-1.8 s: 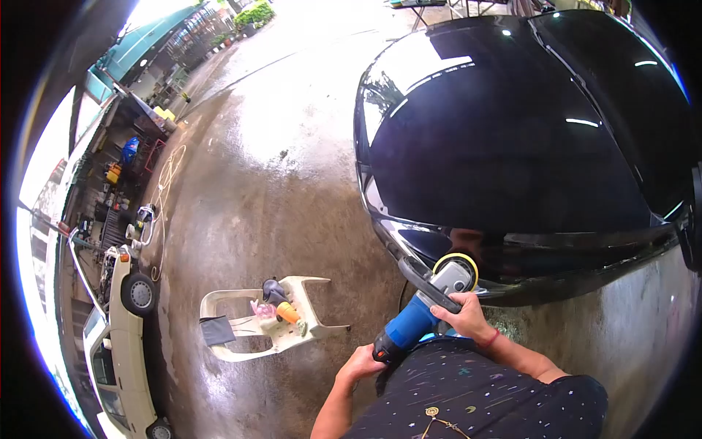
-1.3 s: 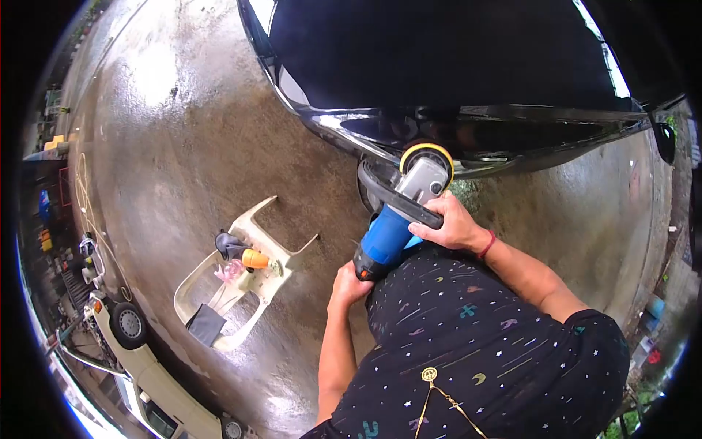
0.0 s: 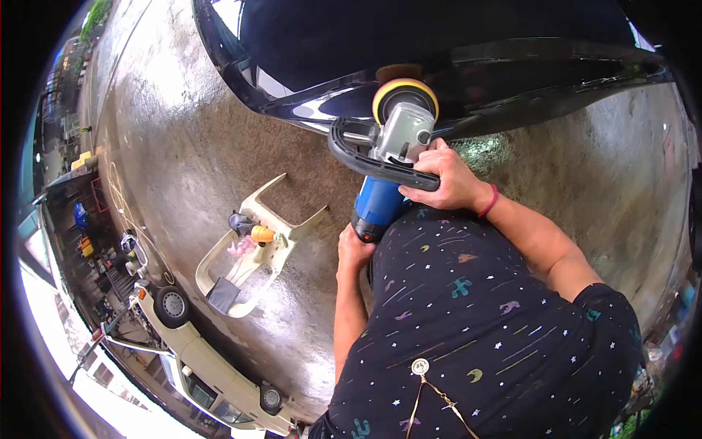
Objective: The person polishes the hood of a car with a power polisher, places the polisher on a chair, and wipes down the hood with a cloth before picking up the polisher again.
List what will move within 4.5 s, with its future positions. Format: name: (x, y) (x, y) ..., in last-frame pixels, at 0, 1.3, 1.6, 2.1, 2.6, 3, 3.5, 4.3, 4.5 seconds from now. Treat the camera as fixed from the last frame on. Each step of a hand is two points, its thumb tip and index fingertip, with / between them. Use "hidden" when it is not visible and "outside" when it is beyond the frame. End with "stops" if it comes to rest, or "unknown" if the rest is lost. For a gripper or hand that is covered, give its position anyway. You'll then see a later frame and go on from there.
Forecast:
blue and silver power polisher: (392, 161) (392, 171) (423, 166) (393, 176) (377, 178) (419, 171) (423, 164) (378, 168) (413, 156)
left hand: (372, 235)/(365, 223) (372, 241)/(361, 230) (386, 227)/(375, 210) (375, 237)/(365, 224) (369, 239)/(360, 227) (381, 231)/(371, 212) (376, 216)/(365, 199) (366, 235)/(359, 227) (391, 229)/(380, 216)
right hand: (406, 191)/(416, 184) (429, 207)/(438, 198) (462, 203)/(468, 195) (425, 209)/(437, 201) (404, 208)/(413, 196) (453, 205)/(459, 200) (459, 209)/(468, 202) (409, 204)/(417, 188) (439, 191)/(447, 177)

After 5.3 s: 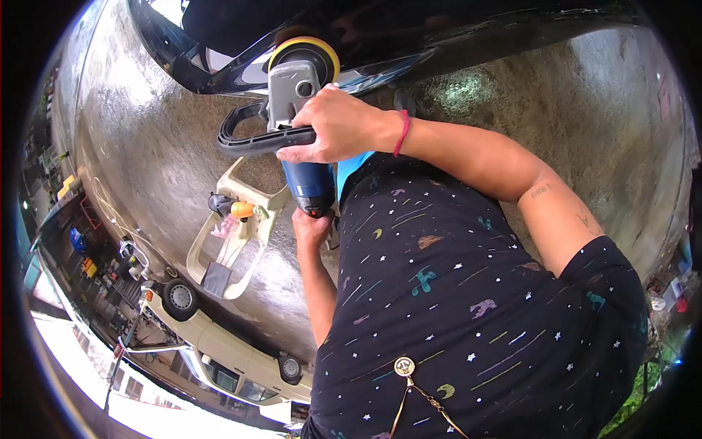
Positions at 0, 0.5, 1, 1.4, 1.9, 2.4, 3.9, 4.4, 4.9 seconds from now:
blue and silver power polisher: (299, 132) (367, 96) (408, 76) (322, 114) (291, 136) (331, 120) (223, 153) (207, 153) (218, 152)
left hand: (328, 207)/(322, 201) (351, 189)/(338, 175) (367, 174)/(355, 155) (337, 198)/(327, 189) (326, 201)/(321, 196) (331, 190)/(321, 172) (256, 204)/(253, 198) (250, 204)/(250, 200) (256, 206)/(254, 198)
right hand: (286, 155)/(310, 131) (384, 118)/(398, 108) (441, 88)/(443, 84) (315, 136)/(328, 115) (276, 164)/(296, 136) (342, 162)/(356, 144) (193, 181)/(210, 163) (175, 177)/(193, 156) (187, 177)/(203, 159)

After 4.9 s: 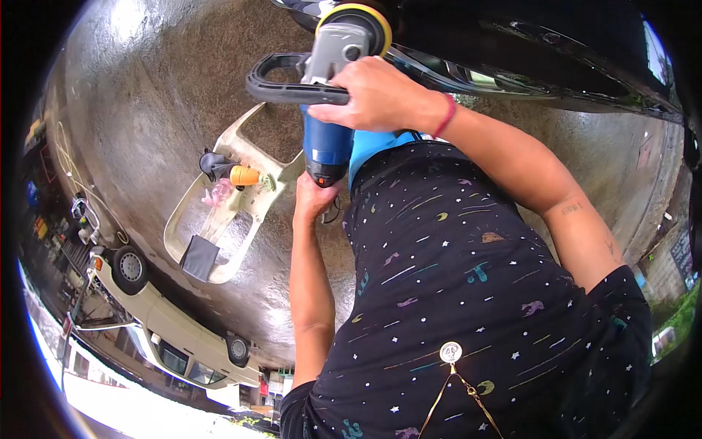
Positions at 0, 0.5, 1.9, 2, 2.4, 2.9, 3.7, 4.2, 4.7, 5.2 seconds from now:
blue and silver power polisher: (332, 93) (415, 99) (505, 107) (494, 106) (515, 106) (542, 108) (371, 91) (294, 80) (390, 104) (356, 100)
left hand: (338, 179)/(332, 168) (375, 179)/(369, 157) (442, 176)/(435, 151) (438, 177)/(429, 153) (446, 172)/(440, 150) (467, 169)/(464, 145) (377, 184)/(368, 174) (331, 166)/(327, 158) (375, 194)/(368, 184) (345, 183)/(334, 174)
right hand: (319, 112)/(345, 96) (441, 134)/(448, 122) (546, 156)/(545, 142) (541, 156)/(539, 140) (558, 159)/(554, 145) (579, 158)/(577, 147) (376, 111)/(397, 90) (254, 93)/(288, 67) (409, 128)/(423, 115) (385, 128)/(391, 110)

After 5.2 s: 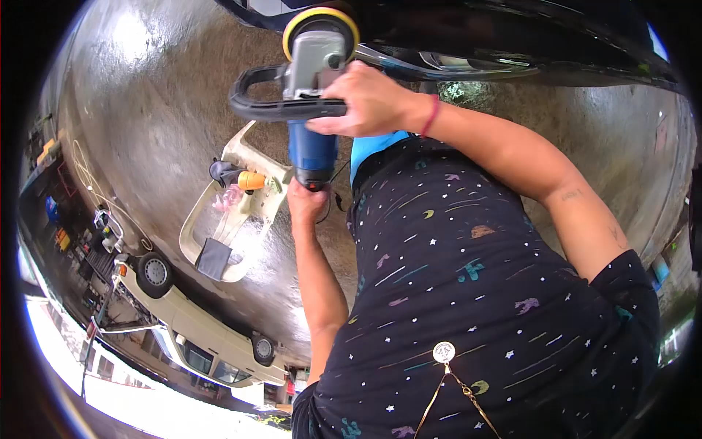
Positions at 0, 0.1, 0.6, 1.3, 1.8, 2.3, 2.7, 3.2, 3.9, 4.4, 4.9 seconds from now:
blue and silver power polisher: (314, 103) (294, 104) (361, 98) (379, 79) (378, 68) (336, 61) (363, 65) (360, 69) (375, 68) (483, 84) (470, 85)
left hand: (324, 182)/(314, 174) (312, 181)/(302, 174) (324, 175)/(312, 156) (306, 147)/(292, 119) (285, 132)/(271, 98) (266, 132)/(253, 100) (277, 126)/(266, 92) (279, 138)/(269, 104) (296, 141)/(281, 107) (380, 134)/(362, 92) (370, 135)/(352, 92)
right hand: (317, 128)/(330, 108) (292, 124)/(304, 104) (393, 137)/(398, 124) (429, 145)/(432, 131) (431, 148)/(439, 147) (381, 140)/(386, 131) (406, 153)/(409, 143) (409, 154)/(417, 149) (431, 148)/(436, 145) (529, 158)/(535, 161) (518, 158)/(523, 158)

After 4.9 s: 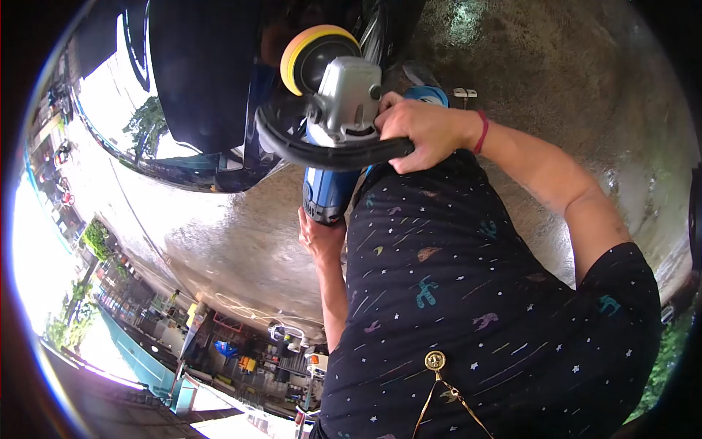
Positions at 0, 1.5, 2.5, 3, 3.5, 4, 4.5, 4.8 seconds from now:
blue and silver power polisher: (338, 130) (317, 176) (314, 202) (344, 122) (315, 187) (285, 230) (268, 235) (266, 231)
left hand: (339, 212)/(306, 200) (362, 235)/(350, 227) (369, 242)/(363, 238) (381, 202)/(362, 188) (370, 232)/(360, 227) (348, 245)/(345, 242) (329, 242)/(329, 240) (330, 242)/(329, 241)
right hand: (397, 159)/(407, 150) (325, 203)/(337, 185) (306, 236)/(314, 213) (362, 132)/(378, 122) (312, 219)/(318, 199) (271, 259)/(273, 240) (255, 260)/(257, 244) (249, 261)/(251, 244)

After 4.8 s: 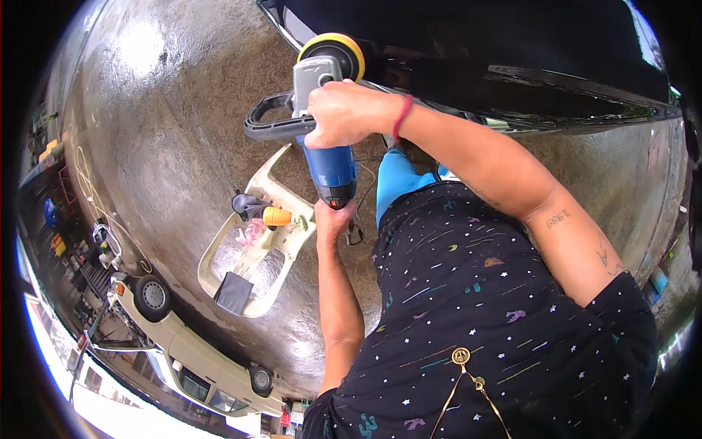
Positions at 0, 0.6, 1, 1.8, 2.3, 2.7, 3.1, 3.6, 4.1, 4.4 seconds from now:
blue and silver power polisher: (324, 124) (355, 142) (475, 165) (594, 162) (557, 162) (446, 154) (335, 135) (296, 110) (402, 153) (492, 168)
left hand: (349, 200)/(344, 197) (373, 214)/(366, 212) (453, 236)/(446, 228) (539, 220)/(535, 202) (506, 228)/(498, 209) (439, 227)/(427, 217) (370, 202)/(361, 199) (339, 183)/(335, 182) (423, 224)/(414, 219) (485, 235)/(476, 228)
right hand: (314, 136)/(333, 119) (363, 162)/(374, 147) (515, 198)/(515, 185) (623, 191)/(620, 187) (598, 198)/(596, 191) (493, 188)/(493, 169) (342, 149)/(350, 131) (279, 114)/(297, 96) (426, 174)/(430, 156) (537, 198)/(532, 180)

